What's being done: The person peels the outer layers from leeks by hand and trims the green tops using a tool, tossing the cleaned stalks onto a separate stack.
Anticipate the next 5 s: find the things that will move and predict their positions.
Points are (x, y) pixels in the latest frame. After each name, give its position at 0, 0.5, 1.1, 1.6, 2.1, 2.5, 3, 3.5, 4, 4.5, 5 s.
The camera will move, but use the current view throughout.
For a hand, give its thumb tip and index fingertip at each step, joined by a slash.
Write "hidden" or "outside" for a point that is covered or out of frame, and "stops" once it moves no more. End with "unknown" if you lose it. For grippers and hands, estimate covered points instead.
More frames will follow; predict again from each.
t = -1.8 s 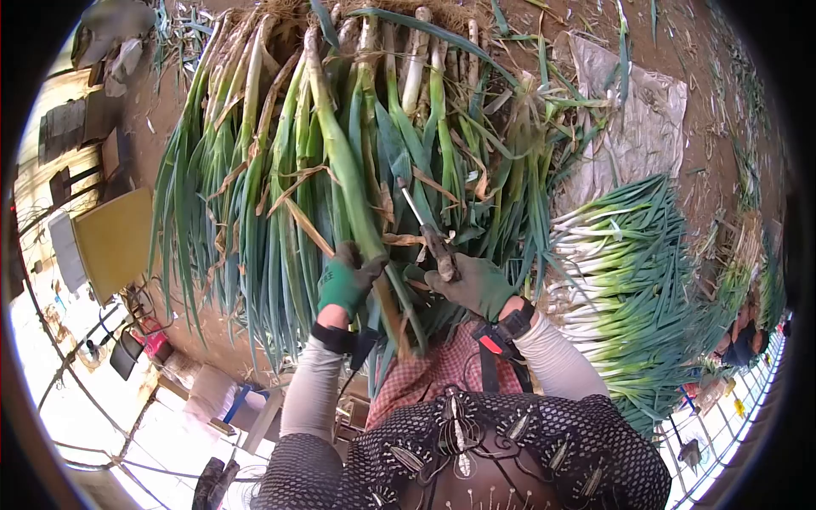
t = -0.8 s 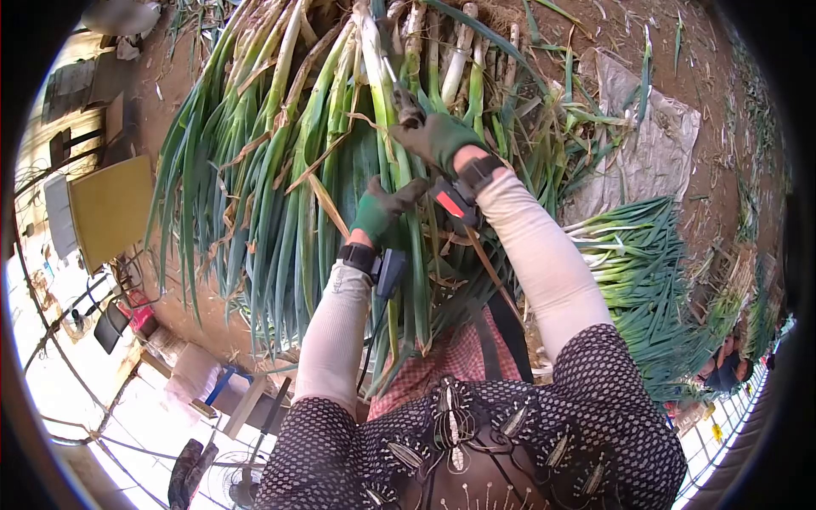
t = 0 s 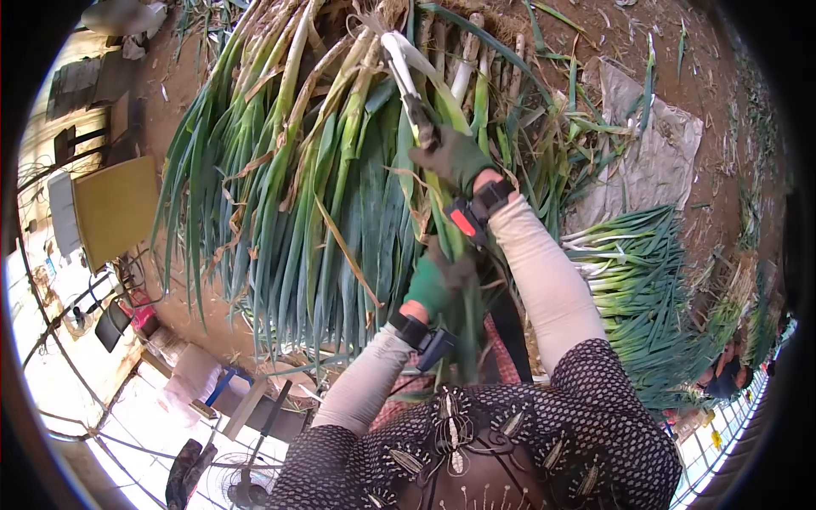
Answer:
metal-tipped peeling tool: (417, 117) (669, 227) (541, 213) (436, 177) (410, 173) (440, 194) (462, 239) (448, 166) (425, 128) (447, 136) (497, 195)
leek: (440, 204) (635, 251) (554, 196) (554, 196) (554, 196) hidden hidden hidden hidden hidden hidden
leek: hidden (341, 139) (380, 159) (402, 180) (400, 189) (393, 179) (407, 196) (429, 209) (427, 215) (442, 224) (447, 223)
left hand: (470, 253)/(449, 236) (353, 153)/(327, 140) (378, 172)/(374, 173) (404, 207)/(403, 209) (388, 208)/(380, 225) (411, 197)/(394, 190) (419, 216)/(417, 202) (440, 243)/(434, 233) (432, 254)/(443, 249) (447, 261)/(456, 257) (462, 265)/(468, 259)
right hand: (415, 154)/(436, 149) (628, 275)/(630, 233) (531, 247)/(539, 252) (433, 218)/(450, 219) (411, 206)/(437, 206) (432, 226)/(453, 224) (457, 279)/(471, 270) (437, 200)/(462, 202) (410, 156)/(438, 161) (436, 158)/(471, 173) (491, 242)/(493, 238)

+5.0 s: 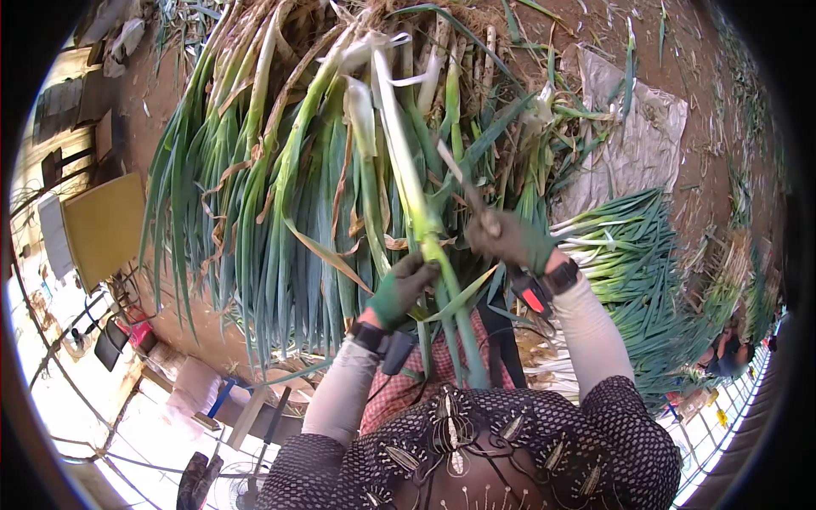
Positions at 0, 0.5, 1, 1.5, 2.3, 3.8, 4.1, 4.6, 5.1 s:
metal-tipped peeling tool: (469, 191) (590, 184) (616, 190) (432, 252) (437, 128) (617, 196) (520, 195) (425, 187) (411, 168)
leek: (422, 223) (582, 219) (586, 246) (542, 204) (542, 204) hidden hidden hidden hidden
leek: (288, 159) (304, 176) (393, 177) (382, 187) (398, 199) (595, 224) (538, 178) stops
leek: hidden hidden hidden (386, 123) hidden (394, 135) (410, 166) (399, 202) (403, 211)
left hand: (438, 265)/(444, 258) (309, 191)/(282, 173) (405, 194)/(373, 180) (385, 203)/(376, 202) (372, 188)/(366, 212) (419, 166)/(393, 160) (414, 204)/(409, 203) (383, 218)/(392, 238) (376, 214)/(394, 247)
right hand: (465, 240)/(469, 235) (584, 233)/(573, 177) (601, 217)/(613, 209) (433, 281)/(446, 276) (421, 144)/(436, 166) (604, 212)/(617, 198) (504, 231)/(518, 240) (416, 223)/(438, 228) (402, 193)/(425, 196)

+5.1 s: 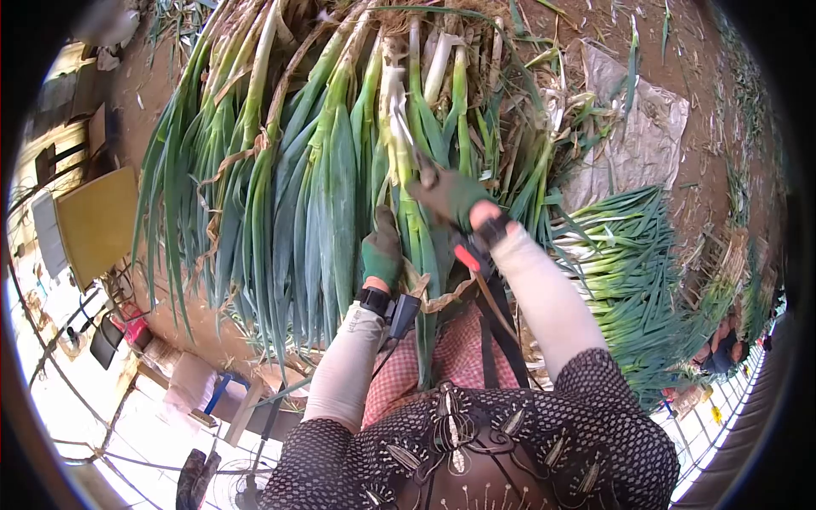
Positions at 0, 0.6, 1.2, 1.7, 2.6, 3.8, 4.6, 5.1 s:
metal-tipped peeling tool: (418, 159) (432, 142) (652, 200) (551, 183) (418, 223) (405, 118) (650, 210) (637, 218)
leek: (409, 204) (417, 210) (631, 224) (538, 179) (541, 193) stops
leek: (329, 115) (329, 115) (329, 115) (334, 127) (389, 178) (397, 207) (623, 209) (625, 238)
leek: hidden hidden (365, 106) (365, 106) (365, 106) (365, 106) (365, 106) (368, 123)
left hand: (381, 207)/(398, 242) (385, 215)/(404, 229) (348, 177)/(306, 158) (342, 171)/(310, 154) (383, 231)/(373, 232) (389, 260)/(385, 266) (364, 192)/(364, 186) (380, 149)/(352, 136)
right hand: (409, 185)/(431, 189) (416, 176)/(441, 197) (621, 225)/(628, 199) (531, 207)/(540, 211) (408, 254)/(429, 256) (392, 146)/(418, 160) (621, 220)/(617, 197) (618, 229)/(633, 224)

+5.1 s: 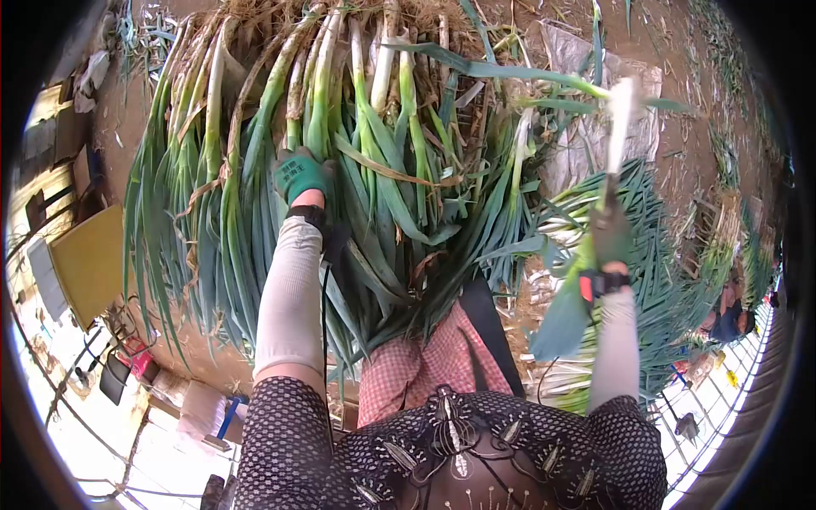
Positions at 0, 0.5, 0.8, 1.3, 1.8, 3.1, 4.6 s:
metal-tipped peeling tool: (609, 194) (404, 257) (382, 190) (400, 269) (394, 266) (577, 190) (355, 186)
leek: (602, 217) (503, 195) (503, 195) (503, 195) (503, 195) hidden hidden
leek: (315, 140) (357, 197) (358, 208) (358, 207) (364, 219) (535, 182) (503, 186)
left hand: (332, 163)/(305, 154) (374, 235)/(372, 227) (374, 246)/(371, 238) (347, 237)/(361, 236) (342, 235)/(358, 237) (311, 173)/(284, 164) (409, 280)/(421, 272)
right hand: (590, 209)/(606, 201) (405, 282)/(427, 279) (373, 219)/(392, 222) (398, 299)/(414, 293) (392, 295)/(416, 302) (549, 229)/(557, 173) (365, 234)/(368, 223)

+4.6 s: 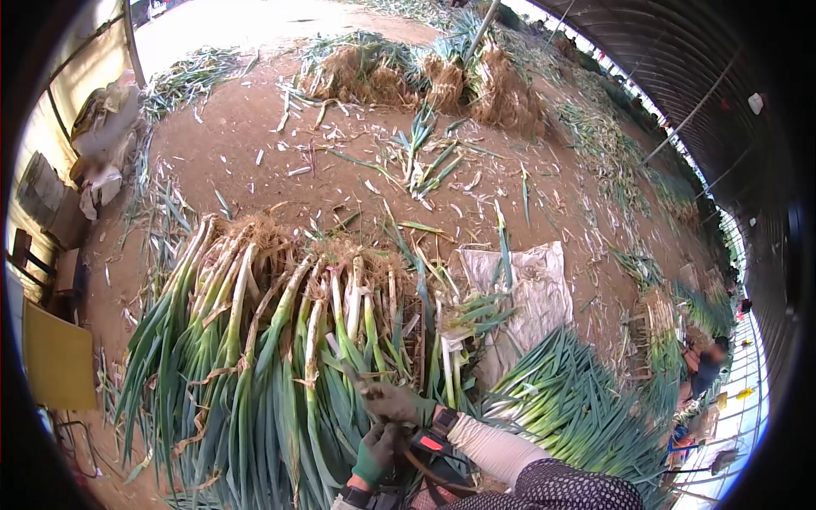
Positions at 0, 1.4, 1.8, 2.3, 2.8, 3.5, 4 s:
metal-tipped peeling tool: (357, 380) (366, 438) (356, 431) (354, 421) (344, 388) (541, 379) (458, 389)
leek: (312, 414) (328, 412) (328, 412) (331, 412) (335, 415) (520, 393) (446, 389)
left hand: (395, 430)/(400, 429) (337, 423)/(334, 425) (334, 418)/(329, 417) (341, 422)/(335, 418) (344, 423)/(338, 420) (346, 390)/(333, 381) (345, 395)/(316, 387)
right hand: (366, 406)/(364, 403) (376, 464)/(390, 465) (365, 458)/(382, 457) (362, 447)/(377, 447) (346, 404)/(359, 405) (525, 402)/(523, 388) (455, 407)/(465, 403)

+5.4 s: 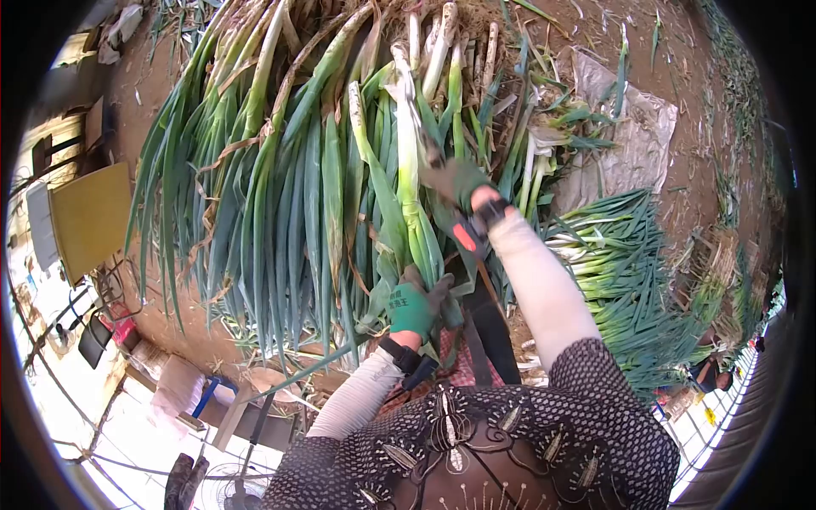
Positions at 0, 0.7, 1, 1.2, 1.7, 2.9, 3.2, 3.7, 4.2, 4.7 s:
metal-tipped peeling tool: (427, 143) (445, 263) (454, 188) (429, 138) (682, 264) (477, 263) (492, 257) (448, 244) (412, 268) (429, 253)
leek: (412, 210) (413, 221) (421, 226) (449, 235) (627, 308) (504, 175) stops
small thin leek: (374, 172) (371, 191) (380, 181) (406, 187) (445, 206) (479, 148) stops
leek: (310, 99) (310, 99) (310, 99) (310, 99) (310, 99) (304, 119) (308, 101) (381, 170) (382, 200) (402, 214)
left hand: (450, 280)/(419, 279) (447, 282)/(420, 279) (456, 283)/(431, 284) (489, 300)/(463, 301) (328, 161)/(287, 144) (307, 135)/(294, 114) (327, 110)/(302, 86) (376, 190)/(363, 187) (375, 224)/(361, 215) (390, 221)/(388, 202)
right hand: (422, 178)/(440, 184) (453, 305)/(475, 303) (449, 219)/(468, 219) (429, 182)/(439, 177) (656, 271)/(658, 248) (474, 305)/(485, 280) (478, 294)/(495, 281) (444, 287)/(451, 278) (409, 302)/(434, 304) (421, 284)/(442, 288)

